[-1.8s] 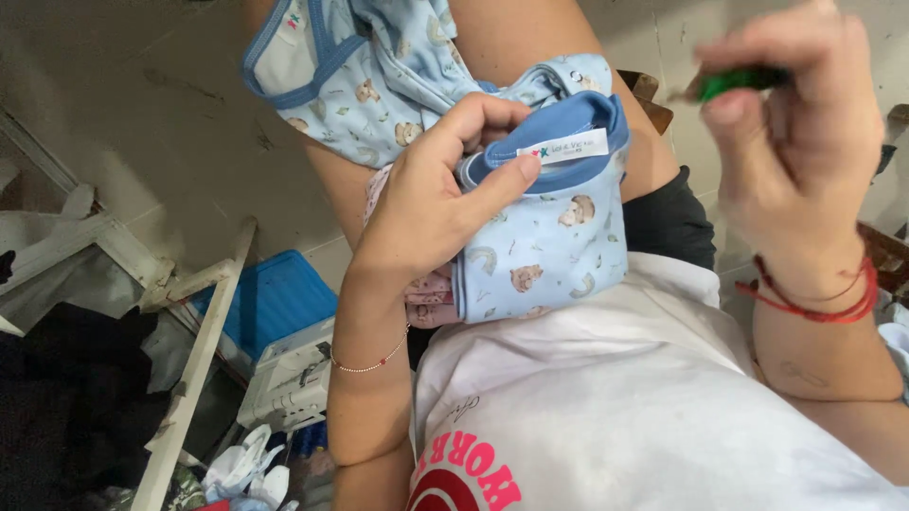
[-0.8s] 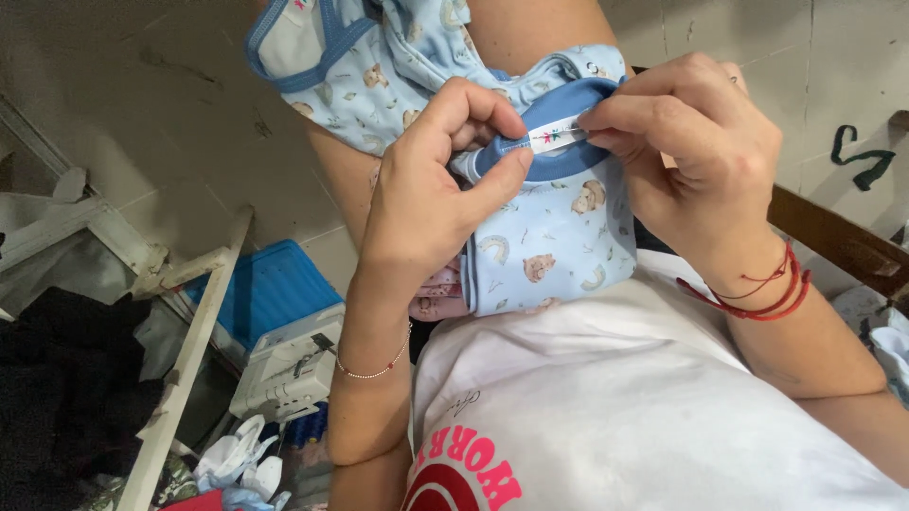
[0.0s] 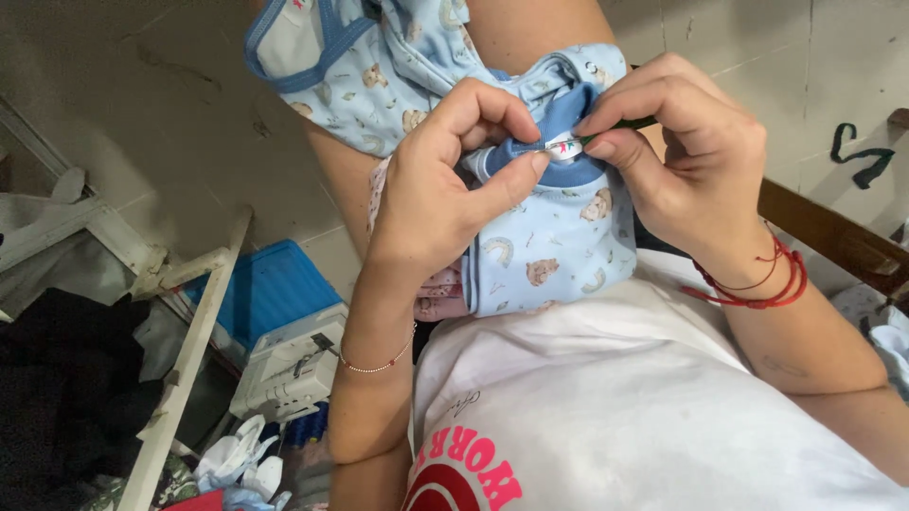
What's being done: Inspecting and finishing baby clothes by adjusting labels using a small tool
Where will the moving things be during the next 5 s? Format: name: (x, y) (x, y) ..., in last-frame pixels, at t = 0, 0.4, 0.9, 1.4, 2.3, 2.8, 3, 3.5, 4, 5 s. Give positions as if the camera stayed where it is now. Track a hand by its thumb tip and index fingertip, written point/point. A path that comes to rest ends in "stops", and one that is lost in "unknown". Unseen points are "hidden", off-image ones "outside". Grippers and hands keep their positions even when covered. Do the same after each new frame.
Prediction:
green-handled seam ripper: (614, 129) (600, 129) (597, 130) (596, 136) (596, 132) (591, 131) (591, 132) (616, 123) (629, 122) (591, 132)
right hand: (589, 133)/(591, 133) (616, 99)/(607, 129) (631, 85)/(598, 122) (599, 118)/(600, 133) (639, 92)/(599, 125) (640, 95)/(597, 126) (623, 101)/(595, 126) (596, 112)/(589, 128) (605, 119)/(606, 121) (614, 104)/(597, 129)

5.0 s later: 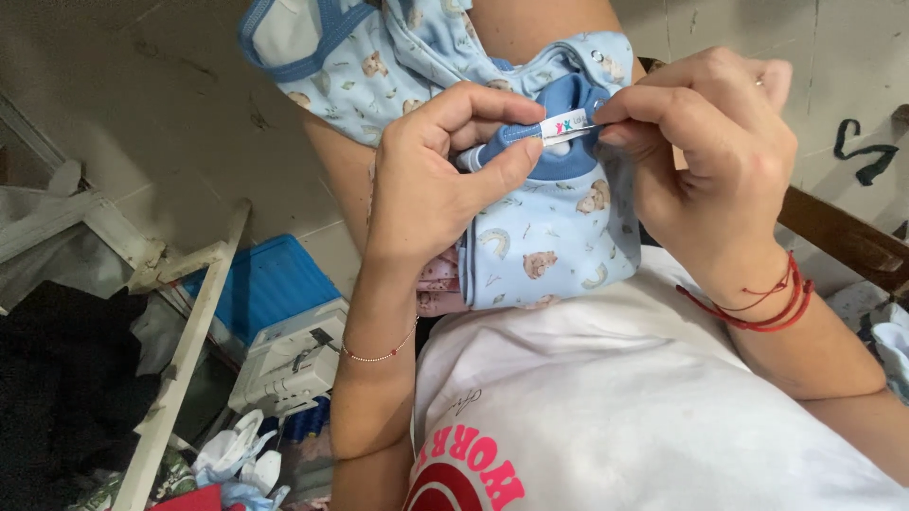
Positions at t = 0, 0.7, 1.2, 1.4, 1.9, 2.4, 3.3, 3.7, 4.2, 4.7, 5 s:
green-handled seam ripper: (596, 126) (603, 134) (636, 95) (654, 74) (598, 132) (590, 139) (605, 120) (602, 125) (594, 129) (602, 125) (602, 125)
light blue bear-print baby bodysuit: (552, 212) (553, 217) (531, 224) (560, 216) stops
white clothing label: (564, 126) (558, 144) (576, 134) stops
right hand: (620, 97)/(602, 123) (586, 131)/(580, 139) (581, 194)/(572, 213) (632, 88)/(617, 81) (631, 90)/(600, 121) (626, 93)/(591, 130) (637, 86)/(617, 112) (636, 83)/(611, 118) (617, 93)/(599, 123) (634, 87)/(611, 115) (648, 80)/(610, 118)

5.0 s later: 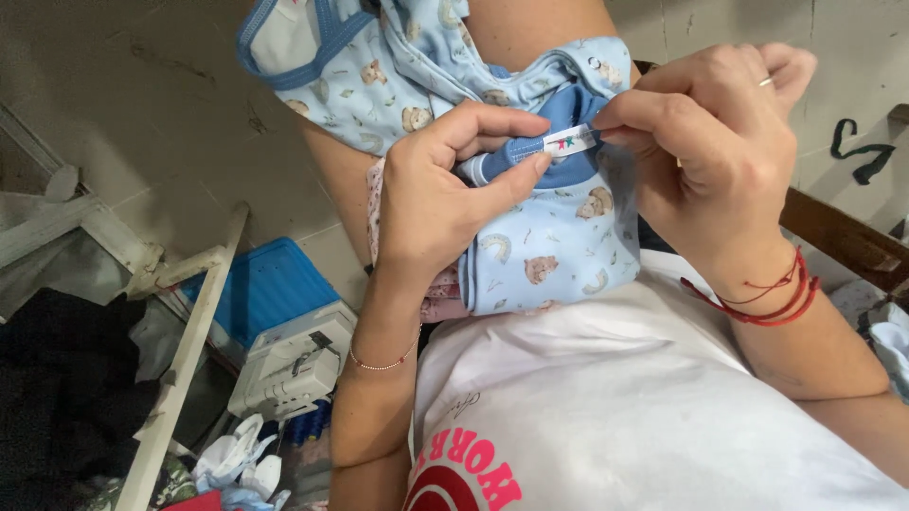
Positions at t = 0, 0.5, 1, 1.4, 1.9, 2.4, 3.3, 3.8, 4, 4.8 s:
green-handled seam ripper: (596, 131) (610, 127) (598, 131) (612, 127) (600, 132) (633, 115) (646, 130) (644, 132) (638, 139) (639, 131)
left hand: (544, 158)/(540, 132) (545, 159)/(540, 129) (545, 156)/(540, 129) (547, 159)/(541, 129) (547, 158)/(540, 126) (547, 159)/(545, 127) (535, 149)/(522, 126) (540, 144)/(527, 133) (534, 141)/(520, 132) (547, 159)/(506, 102)
right hand: (642, 86)/(604, 124) (590, 128)/(589, 135) (649, 92)/(605, 122) (594, 120)/(590, 134) (644, 92)/(605, 124) (613, 129)/(605, 113) (569, 144)/(582, 147) (573, 132)/(579, 131) (575, 135)/(577, 145) (569, 145)/(572, 147)

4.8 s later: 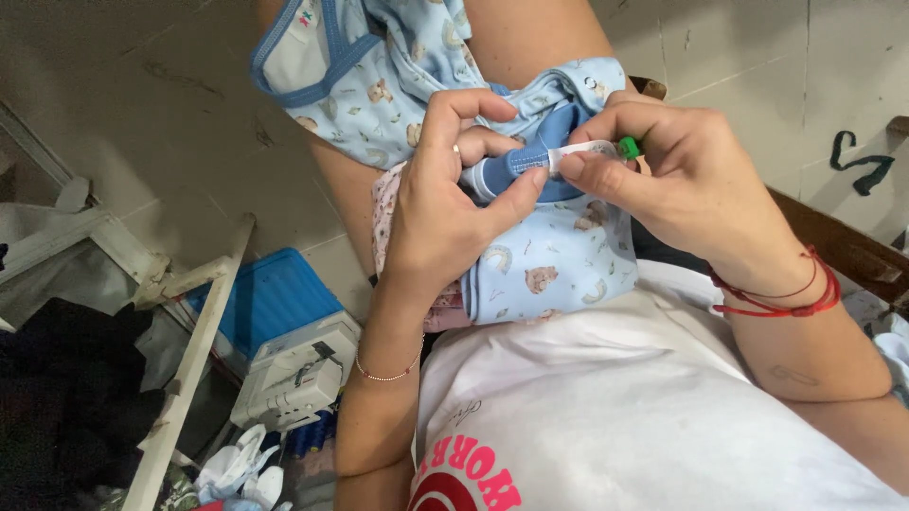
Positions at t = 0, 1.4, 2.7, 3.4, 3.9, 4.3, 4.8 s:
green-handled seam ripper: (629, 148) (618, 144) hidden (617, 153) (636, 111) (627, 143) (616, 131)
white clothing label: (574, 153) (568, 148) (554, 157) (559, 162) (556, 150) (548, 159) (548, 132)
left hand: (541, 174)/(502, 122) (531, 161)/(519, 141) (532, 158)/(519, 146) (535, 178)/(521, 136) (539, 176)/(519, 140) (544, 167)/(522, 140) (538, 165)/(519, 139)
right hand: (563, 161)/(566, 162) (640, 110)/(594, 144) (575, 186)/(574, 198) (556, 168)/(570, 162) (560, 156)/(577, 87) (546, 190)/(543, 135) (551, 120)/(557, 121)

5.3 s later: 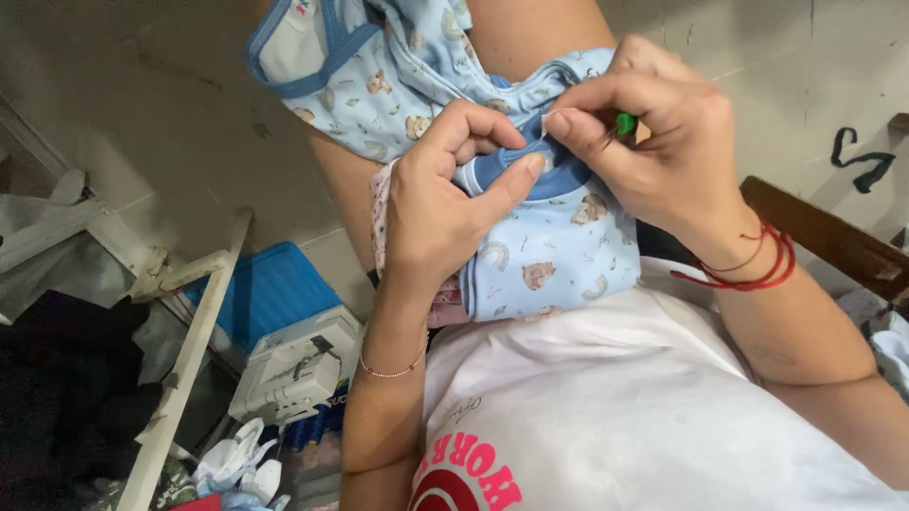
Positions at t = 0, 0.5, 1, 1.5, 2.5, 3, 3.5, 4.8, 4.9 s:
green-handled seam ripper: (625, 125) (644, 85) (585, 128) (584, 129) (598, 147) (605, 156) (625, 167) (650, 220) (638, 233)
light blue bear-print baby bodysuit: (550, 226) (550, 224) (549, 225) (549, 226) (545, 222) (552, 220) (550, 217) (581, 239) (577, 240)
white clothing label: (547, 124) (572, 124) (537, 118) (537, 119) (557, 131) (513, 77) (505, 382) hidden hidden
left hand: (533, 159)/(515, 151) (541, 136)/(535, 144) (518, 122)/(518, 141) (519, 123)/(519, 143) (536, 138)/(534, 144) (483, 106)/(488, 107) (542, 352)/(529, 362) (564, 150)/(548, 140) (564, 148)/(550, 141)
right hand: (549, 111)/(557, 114) (629, 111)/(616, 54) (601, 88)/(597, 134) (577, 96)/(600, 128) (576, 148)/(593, 166) (547, 167)/(577, 97) (554, 154)/(565, 132) (591, 166)/(580, 169) (604, 162)/(585, 170)

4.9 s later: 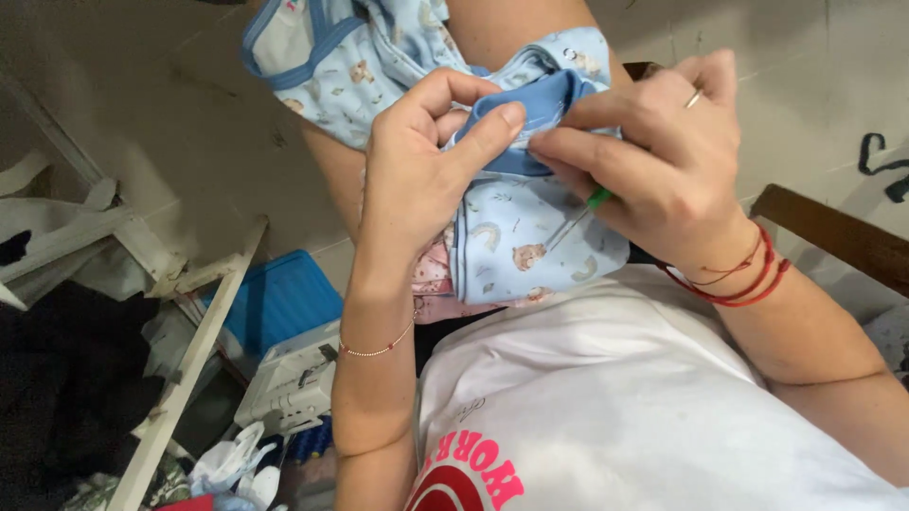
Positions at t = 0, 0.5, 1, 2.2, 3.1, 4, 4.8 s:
green-handled seam ripper: (596, 199) (743, 27) (695, 80) (659, 165) (688, 39) (724, 155) hidden
light blue bear-print baby bodysuit: (537, 207) (536, 197) (554, 197) (557, 197) (553, 192) (550, 174) (468, 210)
left hand: (519, 111)/(508, 108) (507, 103)/(494, 101) (523, 106)/(509, 108) (581, 68)/(571, 90) (522, 82)/(499, 44) (530, 284)/(565, 233) (410, 289)/(442, 296)
right hand: (559, 125)/(542, 135) outside/(756, 15) (618, 108)/(611, 47) (610, 122)/(596, 118) (653, 56)/(638, 3) (721, 159)/(697, 157) (611, 258)/(564, 256)

